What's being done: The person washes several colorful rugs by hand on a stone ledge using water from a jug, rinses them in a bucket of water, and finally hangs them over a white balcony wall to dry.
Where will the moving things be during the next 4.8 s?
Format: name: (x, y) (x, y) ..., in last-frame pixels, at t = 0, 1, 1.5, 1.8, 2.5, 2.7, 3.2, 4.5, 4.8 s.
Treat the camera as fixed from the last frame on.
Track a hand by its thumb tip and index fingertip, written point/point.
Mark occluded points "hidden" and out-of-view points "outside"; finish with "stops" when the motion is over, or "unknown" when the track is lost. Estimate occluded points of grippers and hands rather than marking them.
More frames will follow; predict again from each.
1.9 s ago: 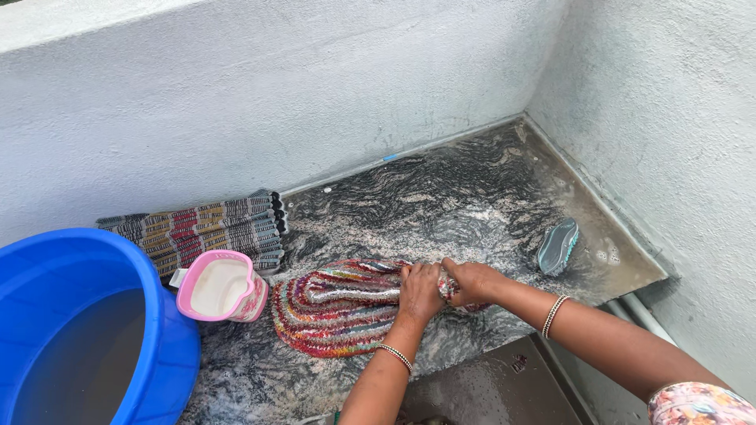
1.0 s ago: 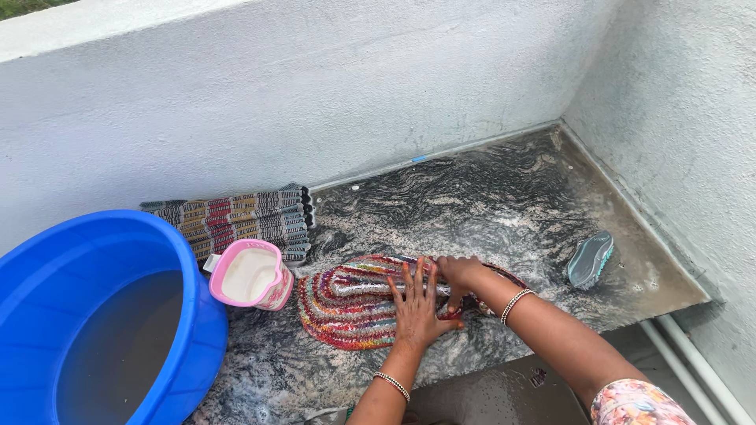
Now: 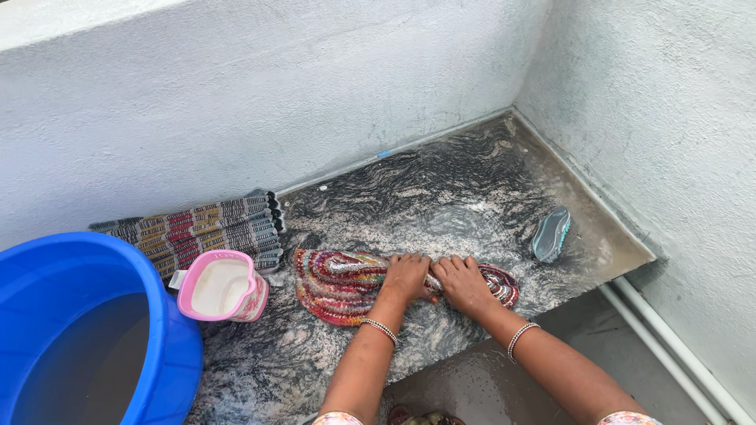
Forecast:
multicolored oval braided rug: (376, 284) (391, 288) (395, 288) (388, 291) (415, 281) (390, 261) (334, 226) stops
gray and teal scrub brush: (550, 234) (550, 234) (550, 234) (550, 234) (550, 234) (550, 234) (550, 234) (549, 224) (574, 227)
left hand: (434, 303)/(426, 262) (395, 306)/(376, 265) (400, 308)/(386, 277) (363, 327)/(349, 269) (346, 289)/(328, 279) (321, 269)/(297, 271) (415, 245)/(399, 216) (392, 238)/(384, 226) (397, 236)/(393, 223)
right hand: (447, 286)/(435, 263) (395, 310)/(389, 275) (400, 305)/(399, 279) (396, 306)/(398, 279) (399, 318)/(400, 291) (448, 337)/(447, 314) (472, 313)/(473, 295) (540, 238)/(558, 222) (561, 244)/(581, 224)

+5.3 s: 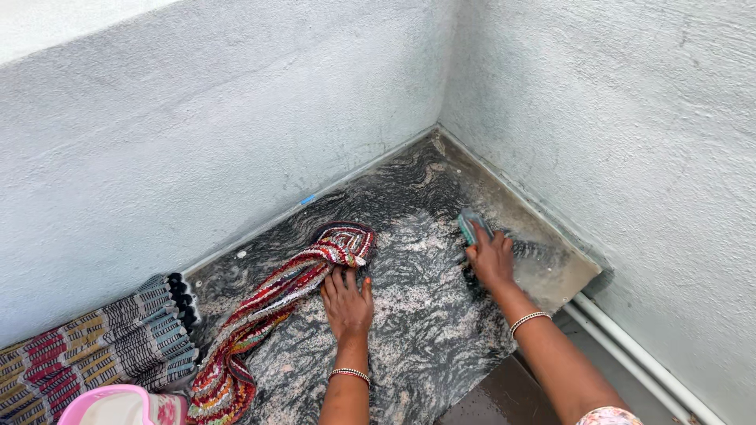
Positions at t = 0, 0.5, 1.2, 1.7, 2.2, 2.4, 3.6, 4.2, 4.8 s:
multicolored oval braided rug: (269, 303) (269, 303) (269, 303) (269, 303) (269, 303) (269, 303) (374, 288) (394, 269) (400, 260)
gray woven rug with red and yellow stripes: (71, 354) (71, 354) (71, 354) (71, 354) (71, 354) (71, 354) (71, 354) (59, 359) (124, 341)
gray and teal scrub brush: (474, 228) (426, 162) (491, 182) (565, 252) (386, 325) (429, 309) (527, 263) stops
left hand: (365, 279)/(348, 273) (368, 278)/(351, 271) (367, 277)/(350, 267) (368, 280)/(351, 271) (369, 315)/(366, 302) (368, 337)/(362, 322) (369, 326)/(359, 323) (198, 321)/(153, 299) (241, 309)/(210, 293)
right hand: (472, 250)/(475, 225) (420, 181)/(422, 160) (474, 194)/(490, 177) (545, 257)/(569, 243) (384, 353)/(380, 322) (426, 334)/(423, 307) (372, 297)/(376, 271) (383, 312)/(375, 300) (384, 300)/(374, 291)

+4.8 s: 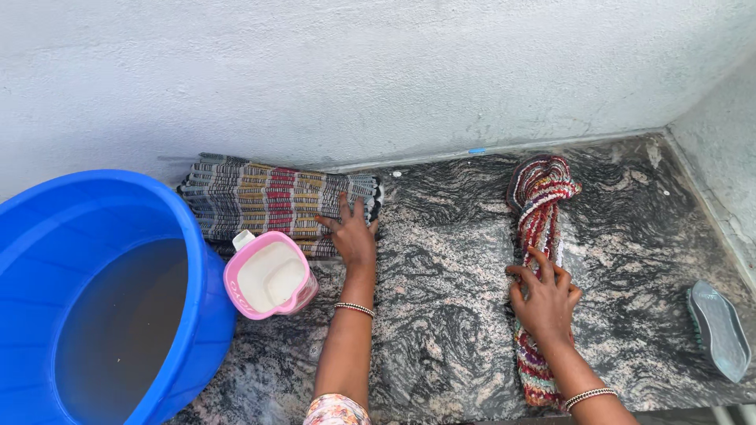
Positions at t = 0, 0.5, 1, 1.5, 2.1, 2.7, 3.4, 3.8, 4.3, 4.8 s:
multicolored oval braided rug: (540, 250) (540, 250) (583, 273) (610, 295) stops
gray woven rug with red and yellow stripes: (280, 207) (402, 239) (520, 293) (541, 297) stops
black woven rug with red and yellow stripes: hidden (315, 185) (462, 198) (493, 213) (493, 213) hidden hidden hidden hidden hidden
pink plastic jug: (270, 276) (270, 276) (270, 276) (267, 277) (379, 232) (399, 217) stops
left hand: (377, 227)/(358, 199) (485, 324)/(477, 283) outside/(596, 406) (352, 323)/(313, 291) (387, 286)/(382, 262) outside outside outside outside outside
right hand: (518, 287)/(510, 273) (536, 273)/(566, 245) (594, 329)/(606, 291) (614, 332)/(626, 297) (635, 369)/(636, 331) outside outside outside outside outside

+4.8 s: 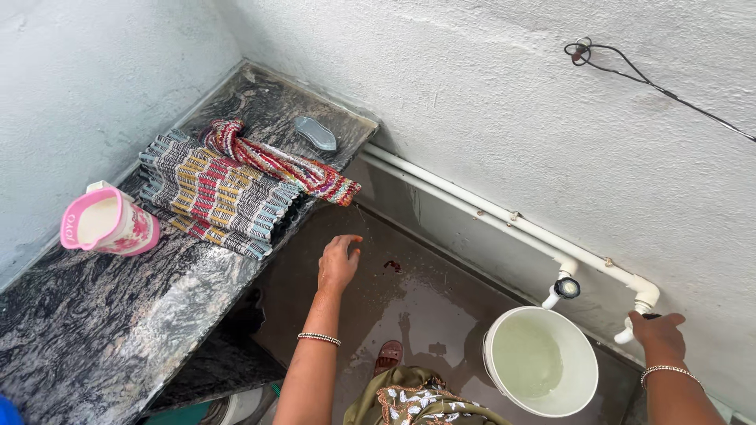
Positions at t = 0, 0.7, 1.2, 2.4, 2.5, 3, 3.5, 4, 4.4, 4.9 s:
multicolored oval braided rug: (281, 164) (270, 163) (302, 112) (557, 330) (552, 324) (543, 315) (537, 318) (548, 339) (539, 341) (562, 332)
black tap knob: (652, 319) (631, 293) stops
left hand: (356, 253)/(358, 241) (320, 174)/(322, 178) (267, 78)/(247, 78) (547, 297)/(539, 304) (540, 304)/(533, 305) (525, 335)/(534, 315) (545, 326)/(548, 303) (547, 338)/(550, 339) (531, 352)/(531, 336) (557, 325)/(558, 312)
right hand: (623, 310)/(690, 313) (414, 266)/(415, 263) (386, 236)/(388, 231) (589, 344)/(591, 342) (584, 342)/(586, 346) (536, 347)/(550, 342) (535, 345)/(542, 332) (553, 341)/(562, 331) (546, 352)/(547, 349) (578, 334)/(580, 324)

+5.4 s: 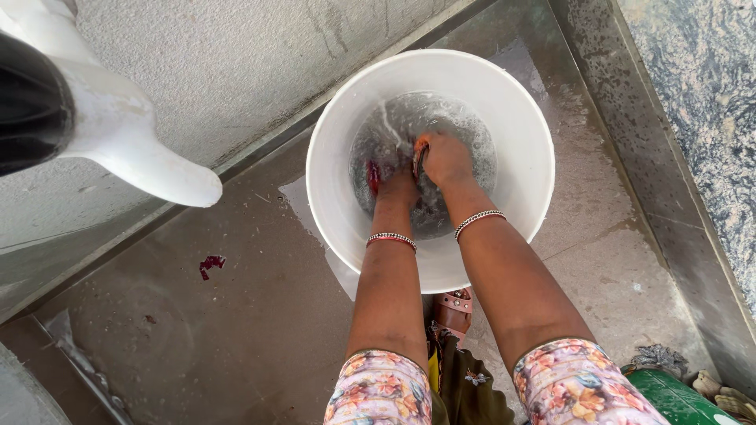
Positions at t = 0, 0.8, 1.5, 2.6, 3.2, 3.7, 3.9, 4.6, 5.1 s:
multicolored oval braided rug: (408, 168) (415, 146) (415, 133) (407, 231) outside hidden hidden hidden hidden
left hand: (413, 191)/(409, 165) (413, 159)/(400, 140) (394, 149)/(387, 142) (375, 268)/(385, 258) unknown
right hand: (426, 156)/(420, 155) (430, 142)/(433, 125) (441, 130)/(443, 119) (431, 259)/(430, 245) unknown

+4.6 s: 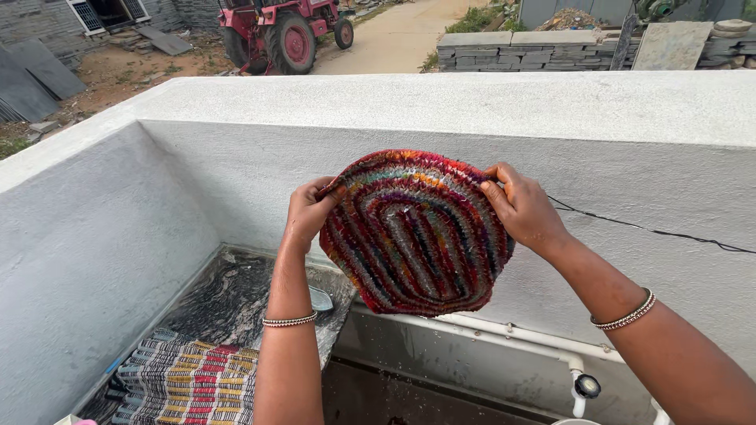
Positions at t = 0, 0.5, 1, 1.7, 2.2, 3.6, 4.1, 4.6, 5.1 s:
multicolored oval braided rug: (416, 233) (423, 168) (423, 174) (430, 176) stops
gray woven rug with red and yellow stripes: (201, 380) (201, 380) (201, 380) (201, 380) (201, 380) (248, 319) (441, 350) outside outside
left hand: (344, 188)/(345, 182) (370, 51)/(357, 30) (347, 120)/(329, 119) (323, 188)/(316, 181) (254, 386)/(244, 383) (207, 316)/(208, 300) (396, 325)/(404, 315) (586, 423)/(566, 416) outside
right hand: (482, 185)/(487, 181) (501, 73)/(510, 73) (499, 111)/(514, 105) (529, 100)/(530, 91) (333, 356)/(327, 345) (313, 339)/(316, 338) (467, 339)/(457, 349) outside outside

